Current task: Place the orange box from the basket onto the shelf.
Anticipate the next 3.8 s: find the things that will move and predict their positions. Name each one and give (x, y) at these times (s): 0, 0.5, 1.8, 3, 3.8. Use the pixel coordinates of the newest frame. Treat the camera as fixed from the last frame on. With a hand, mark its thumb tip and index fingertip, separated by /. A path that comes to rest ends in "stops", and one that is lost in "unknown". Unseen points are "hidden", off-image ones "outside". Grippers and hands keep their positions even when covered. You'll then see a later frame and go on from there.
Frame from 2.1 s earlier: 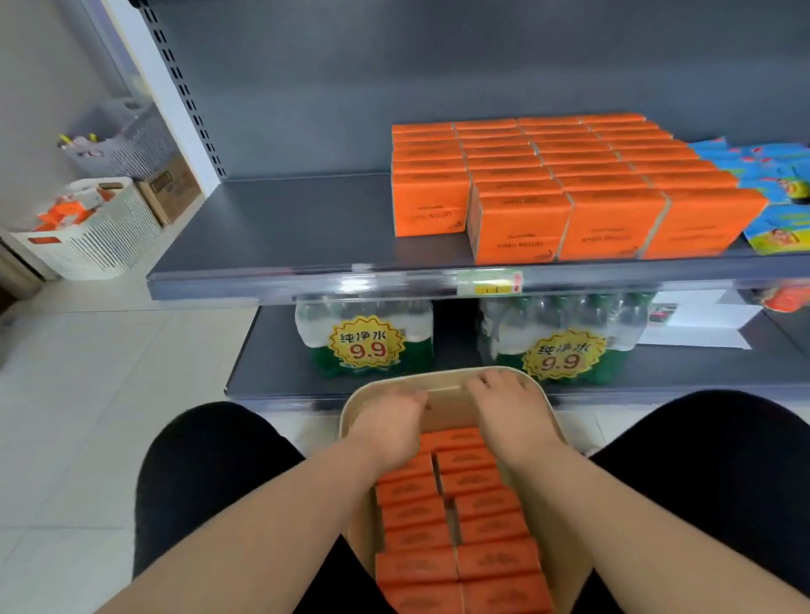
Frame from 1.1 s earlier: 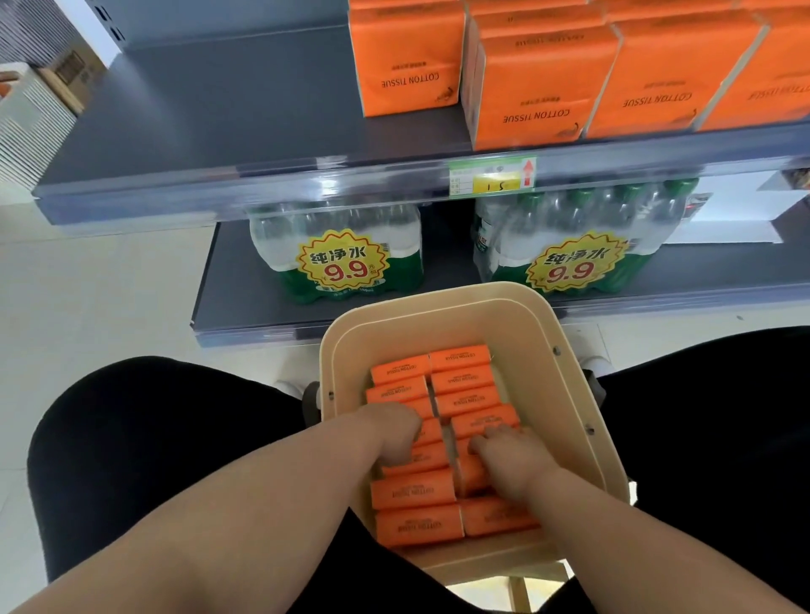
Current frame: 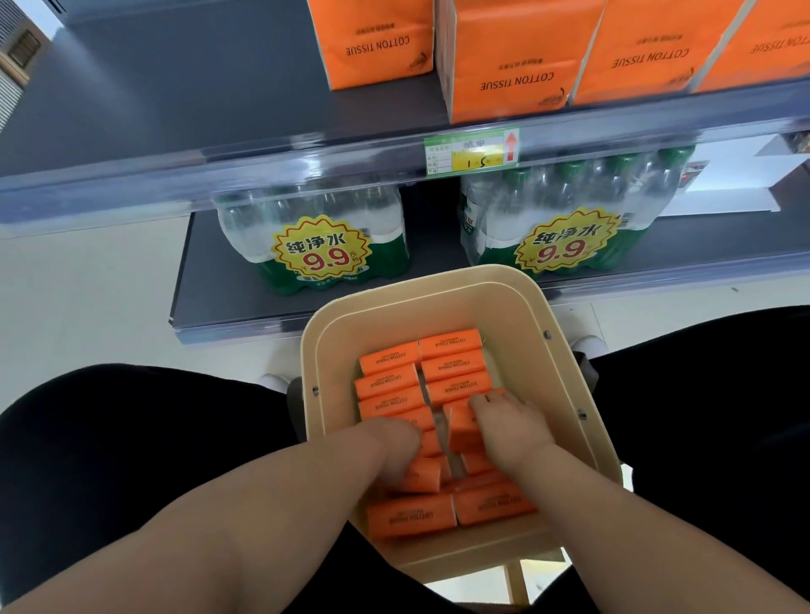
orange tissue pack: (416, 473) (403, 367) (392, 32) outside outside
orange tissue pack: (470, 423) (468, 357) (461, 195) (372, 70) (386, 72)
left hand: (405, 477)/(407, 446) (396, 352)/(380, 324) (359, 10)/outside (283, 147)/(274, 51) (379, 421)/(390, 412)
right hand: (489, 414)/(474, 399) (492, 351)/(476, 325) (480, 191)/(454, 131) (408, 79)/(365, 6) (486, 478)/(469, 435)

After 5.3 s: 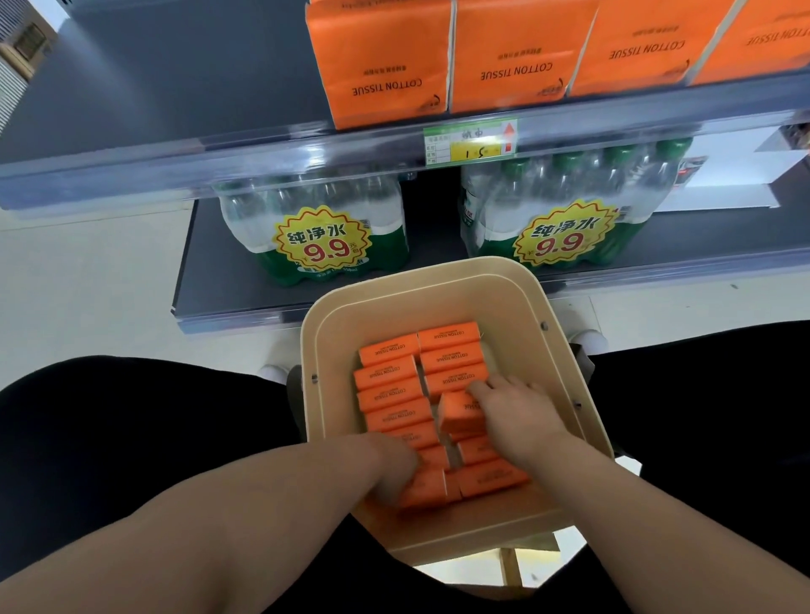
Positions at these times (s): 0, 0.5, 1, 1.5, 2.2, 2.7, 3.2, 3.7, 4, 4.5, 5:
orange tissue pack: (421, 487) (412, 427) (373, 305) outside outside outside outside stops
orange tissue pack: (466, 413) (463, 402) (460, 287) outside outside outside outside outside outside outside outside
left hand: (401, 498)/(402, 472) (390, 431)/(401, 405) (343, 330)/(343, 296) (163, 18)/outside outside outside outside outside outside (227, 55)/outside (371, 378)/(383, 354)
right hand: (491, 405)/(467, 381) (492, 393)/(468, 369) (499, 303)/(482, 252) outside outside outside outside outside outside outside (469, 351)/(447, 330)

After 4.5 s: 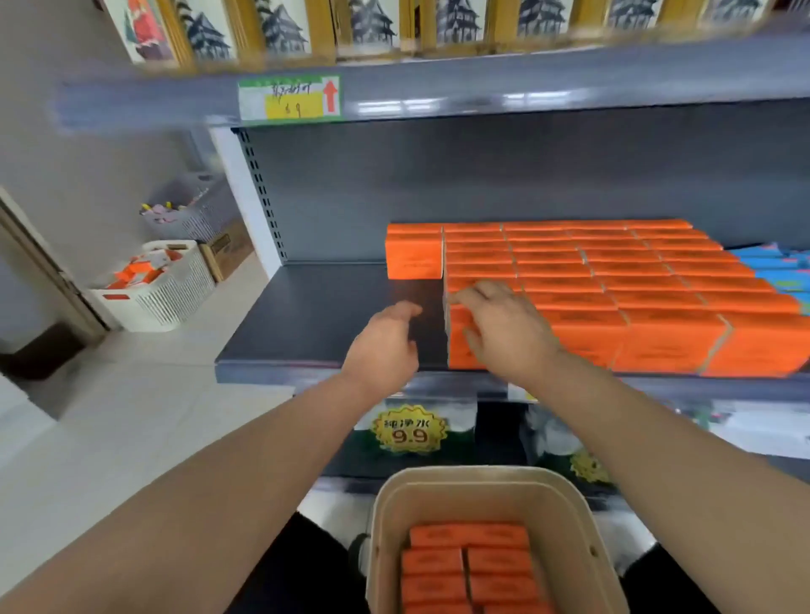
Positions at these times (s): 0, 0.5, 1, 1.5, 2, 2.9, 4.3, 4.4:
orange tissue pack: outside outside outside outside outside outside (463, 556) (463, 558)
orange tissue pack: outside outside outside outside outside (497, 573) stops
left hand: (406, 341)/(415, 305) (449, 583)/(458, 558) (452, 599)/(454, 583) (450, 602)/(452, 590) (452, 599)/(453, 587) (441, 592)/(444, 594) (463, 558)/(450, 530) (462, 578)/(455, 526)
right hand: (469, 328)/(449, 296) (538, 572)/(516, 544) outside (529, 604)/(515, 597) (528, 597)/(516, 596) (513, 580)/(497, 547) stops

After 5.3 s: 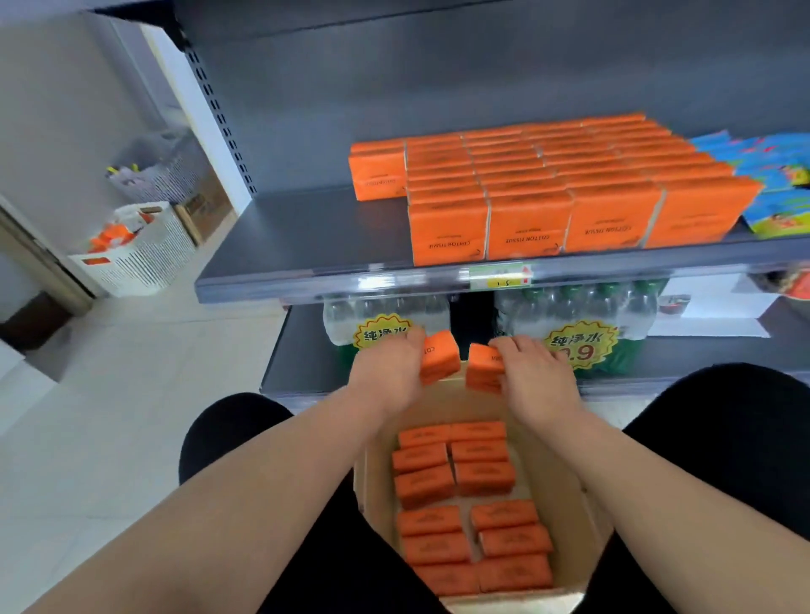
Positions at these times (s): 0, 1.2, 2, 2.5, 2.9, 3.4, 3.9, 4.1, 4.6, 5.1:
orange tissue pack: (434, 357) (373, 193) (374, 163) stops
orange tissue pack: (487, 367) (453, 164) (371, 153) (381, 208) (379, 198) (375, 191) stops
orange tissue pack: (424, 484) (424, 484) (424, 484) (424, 484) (424, 484) (424, 484) (424, 484) (424, 484) (424, 484) (440, 482)
orange tissue pack: (485, 476) (485, 476) (485, 476) (485, 476) (485, 476) (485, 476) (485, 476) (485, 476) (485, 476) (467, 469)
left hand: (411, 369)/(416, 343) (346, 186)/(357, 166) (314, 170)/(320, 136) (343, 217)/(347, 185) (336, 202)/(339, 174) (381, 277)/(402, 260) (440, 446)/(434, 439) (425, 452)/(428, 444) (431, 451)/(433, 447) (433, 463)/(434, 462)
right hand: (507, 369)/(491, 335) (467, 136)/(446, 101) (370, 129)/(362, 97) (377, 175)/(366, 157) (380, 172)/(376, 146) (436, 276)/(422, 251) (514, 428)/(499, 415) (505, 442)/(488, 433) (498, 456)/(484, 445) (473, 465)/(474, 455)

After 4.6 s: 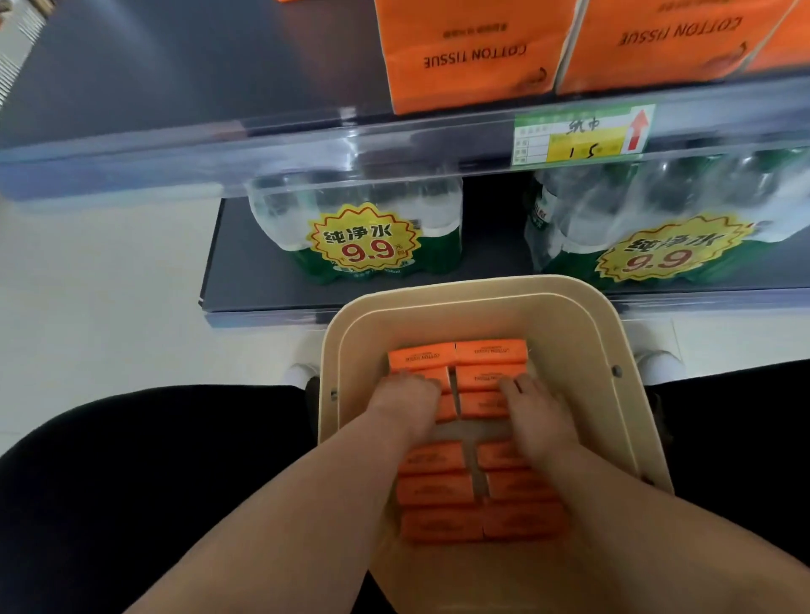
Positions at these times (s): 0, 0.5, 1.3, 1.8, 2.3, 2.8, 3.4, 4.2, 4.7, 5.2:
orange tissue pack: (442, 406) (440, 407) (438, 407) (439, 399) (434, 368) (415, 176) (279, 12) outside outside outside
orange tissue pack: (485, 404) (474, 407) (490, 368) (494, 397) (488, 376) (558, 182) outside outside (292, 4) outside
left hand: (428, 402)/(431, 390) (430, 413)/(432, 405) (426, 398)/(428, 402) (445, 419)/(432, 392) (414, 399)/(410, 383) (327, 230)/(335, 137) outside outside (183, 48)/outside (166, 18)/outside
right hand: (517, 400)/(498, 381) (483, 408)/(485, 391) (519, 386)/(504, 354) (522, 402)/(501, 382) (529, 397)/(496, 348) (697, 283)/(646, 140) outside outside outside outside

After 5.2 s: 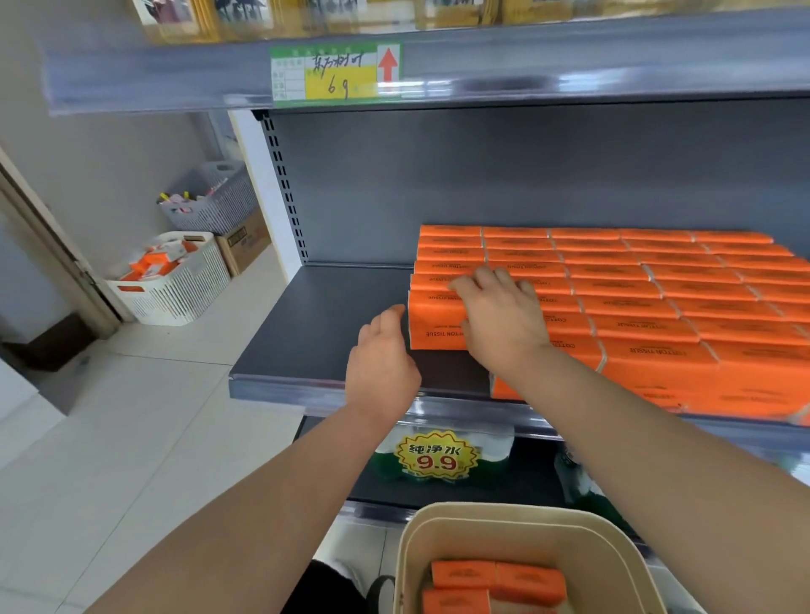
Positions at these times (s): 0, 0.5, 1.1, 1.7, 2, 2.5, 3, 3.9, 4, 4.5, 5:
orange tissue pack: (456, 601) (456, 601) (456, 601) (456, 601) (470, 608) (470, 608) (469, 608) (493, 598) (495, 588) (484, 482) (445, 348)
orange tissue pack: (530, 584) (530, 584) (530, 584) (530, 584) (530, 584) (524, 593) outside (535, 604) (537, 597) (578, 506) (588, 404)
left hand: (395, 349)/(398, 302) (447, 498)/(480, 473) outside/(497, 598) (477, 608)/(486, 590) (467, 609)/(475, 595) (468, 613)/(473, 596) (459, 593)/(461, 578) (481, 594)/(495, 569) (482, 589)/(499, 562) (471, 529)/(499, 468) (420, 372)/(428, 328)
right hand: (478, 319)/(454, 282) (557, 507)/(528, 458) outside/(570, 598) outside outside (555, 596)/(539, 572) outside outside/(546, 585) outside/(550, 581) (656, 589)/(610, 505) (676, 471)/(621, 387)

